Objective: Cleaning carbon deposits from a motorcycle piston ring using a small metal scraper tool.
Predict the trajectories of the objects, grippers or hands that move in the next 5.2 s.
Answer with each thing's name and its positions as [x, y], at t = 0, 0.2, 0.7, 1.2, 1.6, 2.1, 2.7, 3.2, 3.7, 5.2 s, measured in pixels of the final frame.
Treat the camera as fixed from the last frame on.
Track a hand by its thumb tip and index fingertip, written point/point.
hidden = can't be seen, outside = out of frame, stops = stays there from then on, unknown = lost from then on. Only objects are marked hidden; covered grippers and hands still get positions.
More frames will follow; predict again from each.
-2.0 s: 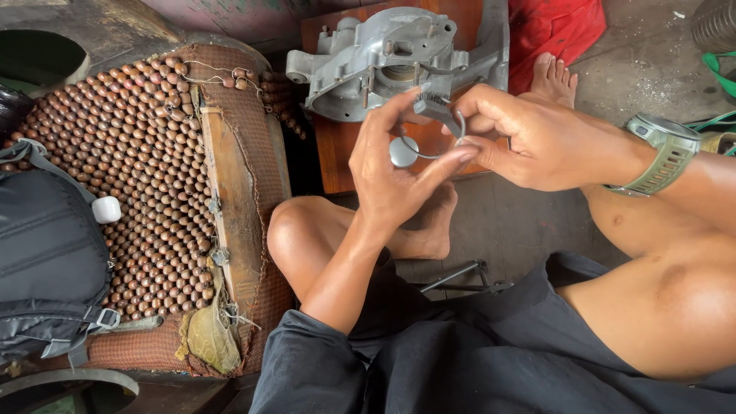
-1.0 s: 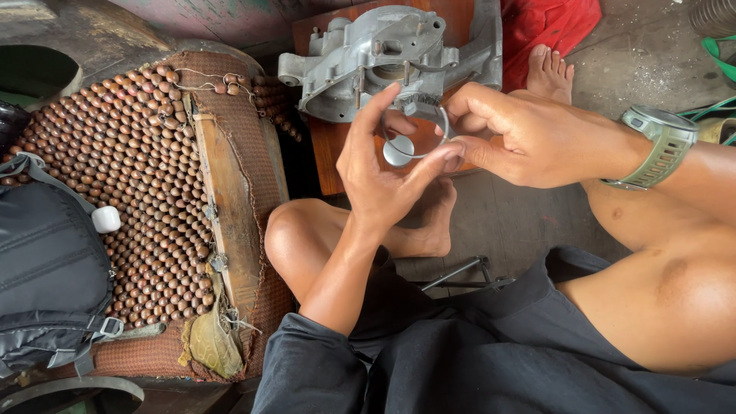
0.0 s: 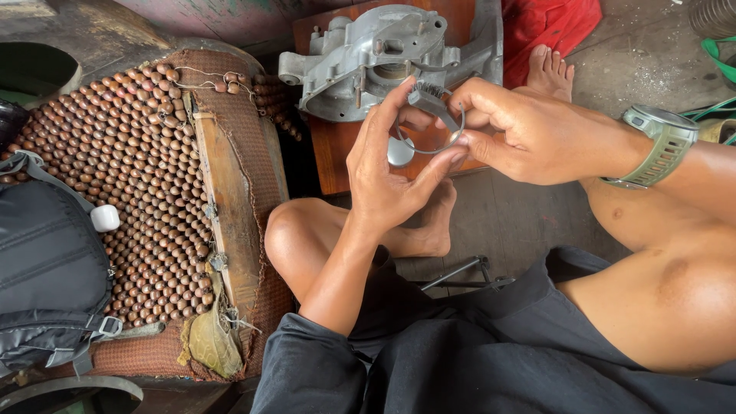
thin metal piston ring: [429, 123] [430, 121] [423, 120] [427, 116] [420, 117] [421, 111] [419, 113] [413, 112] [419, 118] [436, 32]
small dark scraper brush: [440, 110] [441, 109] [440, 106] [443, 106] [442, 103] [443, 100] [442, 100] [442, 102] [441, 104] [457, 16]
left hand: [463, 144]/[412, 84] [455, 142]/[408, 84] [447, 141]/[399, 86] [447, 143]/[408, 83] [440, 142]/[396, 79] [434, 139]/[392, 77] [432, 141]/[391, 75] [431, 141]/[384, 78] [443, 147]/[388, 91] [465, 54]/[403, 6]
right hand: [464, 132]/[469, 121] [464, 132]/[470, 123] [462, 133]/[464, 119] [462, 131]/[467, 120] [464, 132]/[460, 120] [462, 131]/[463, 117] [465, 132]/[467, 114] [463, 136]/[464, 117] [461, 133]/[462, 119] [477, 49]/[470, 29]

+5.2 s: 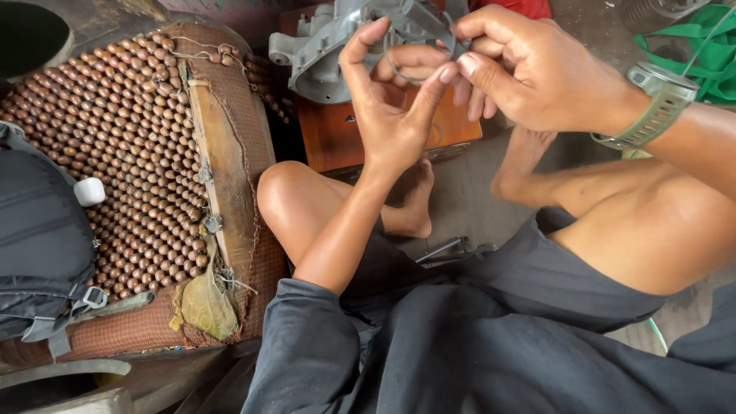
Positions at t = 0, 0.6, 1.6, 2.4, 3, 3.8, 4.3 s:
thin metal piston ring: [420, 49] [437, 51] [454, 25] [460, 29] [465, 34] [456, 39] [453, 36]
small dark scraper brush: [440, 33] [455, 39] [479, 16] [474, 39] [477, 45] [485, 40] [472, 47]
left hand: [449, 73]/[386, 26] [463, 71]/[414, 22] [421, 36]/[428, 25] [440, 54]/[436, 55] [440, 62]/[430, 49] [430, 53]/[429, 50] [432, 50]/[425, 22]
right hand: [461, 66]/[454, 45] [476, 63]/[467, 41] [494, 35]/[494, 12] [492, 52]/[495, 34] [497, 54]/[500, 45] [498, 48]/[500, 33] [491, 56]/[492, 41]

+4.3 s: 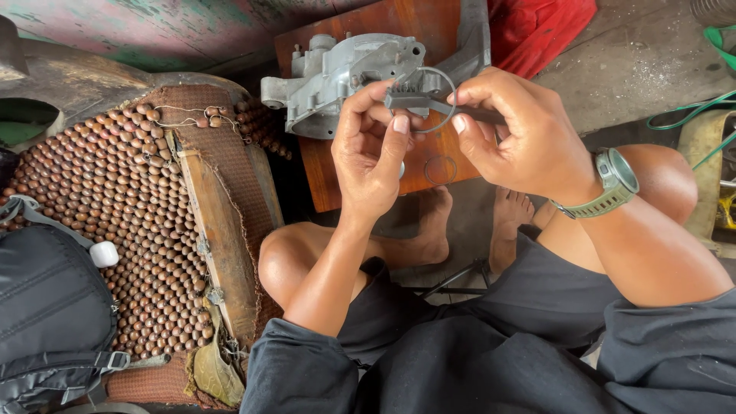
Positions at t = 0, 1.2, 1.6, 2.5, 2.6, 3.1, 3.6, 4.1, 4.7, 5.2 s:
thin metal piston ring: [422, 100] [428, 94] [427, 88] [428, 91] [429, 93] [430, 93] [429, 91] [432, 94] [436, 98] [441, 107]
small dark scraper brush: [443, 108] [450, 99] [452, 93] [447, 100] [454, 91] [451, 97] [450, 105] [455, 100] [458, 103] [467, 108]
left hand: [401, 118]/[392, 89] [398, 118]/[392, 90] [400, 117]/[391, 86] [408, 122]/[395, 78] [409, 125]/[397, 79] [408, 124]/[395, 81] [406, 124]/[393, 79] [408, 126]/[395, 83] [412, 130]/[399, 82] [415, 134]/[407, 86]
right hand: [464, 116]/[463, 103] [468, 107]/[468, 98] [468, 101]/[468, 89] [470, 107]/[470, 96] [476, 103]/[472, 88] [470, 106]/[471, 94] [467, 114]/[470, 105] [472, 109]/[474, 96] [476, 110]/[479, 99] [485, 117]/[486, 107]

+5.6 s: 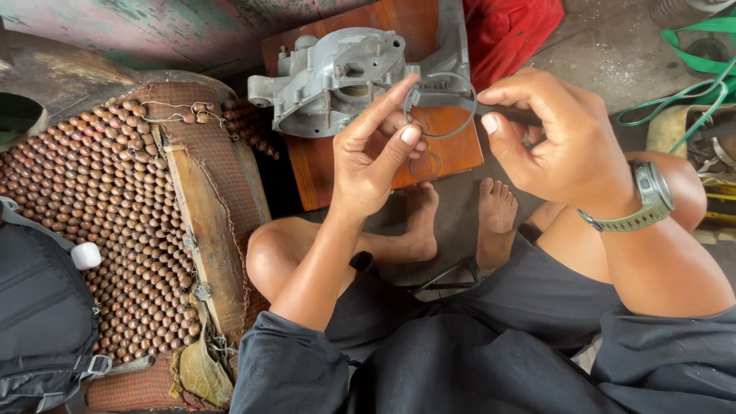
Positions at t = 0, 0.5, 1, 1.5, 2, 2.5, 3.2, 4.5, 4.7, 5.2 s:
thin metal piston ring: [442, 105] [443, 116] [440, 115] [367, 77] [359, 66] [361, 67] [383, 72] [431, 111] [430, 109] [437, 108]
small dark scraper brush: [469, 105] [464, 124] [462, 117] [509, 82] hidden hidden [469, 54] [447, 97] [445, 98] [452, 92]
left hand: [414, 131]/[409, 82] [416, 138]/[413, 89] [414, 139]/[408, 88] [351, 107]/[336, 59] [344, 92]/[331, 49] [349, 92]/[335, 50] [365, 99]/[356, 56] [404, 134]/[398, 93] [404, 129]/[401, 82] [411, 127]/[408, 80]
right hand: [493, 113]/[491, 100] [480, 134]/[480, 124] [478, 126]/[478, 112] [491, 86]/[489, 77] [486, 4]/outside [478, 16]/outside [473, 59]/[464, 17] [471, 101]/[460, 83] [466, 101]/[451, 90] [469, 92]/[461, 79]

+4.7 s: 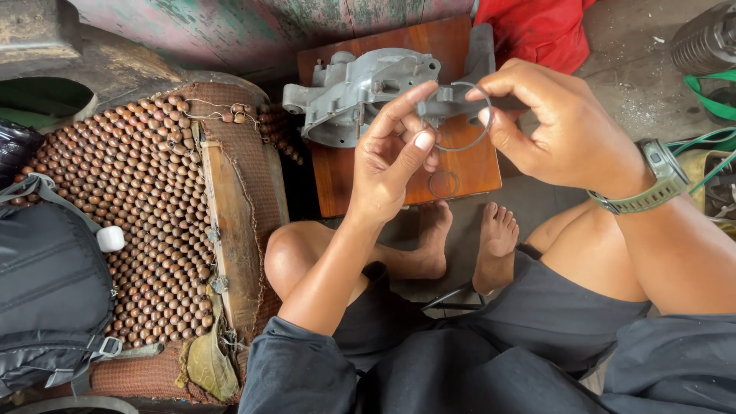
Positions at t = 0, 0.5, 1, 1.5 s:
right hand: [493, 111]/[479, 98] [497, 101]/[489, 89] [489, 121]/[487, 106] [500, 111]/[497, 96]

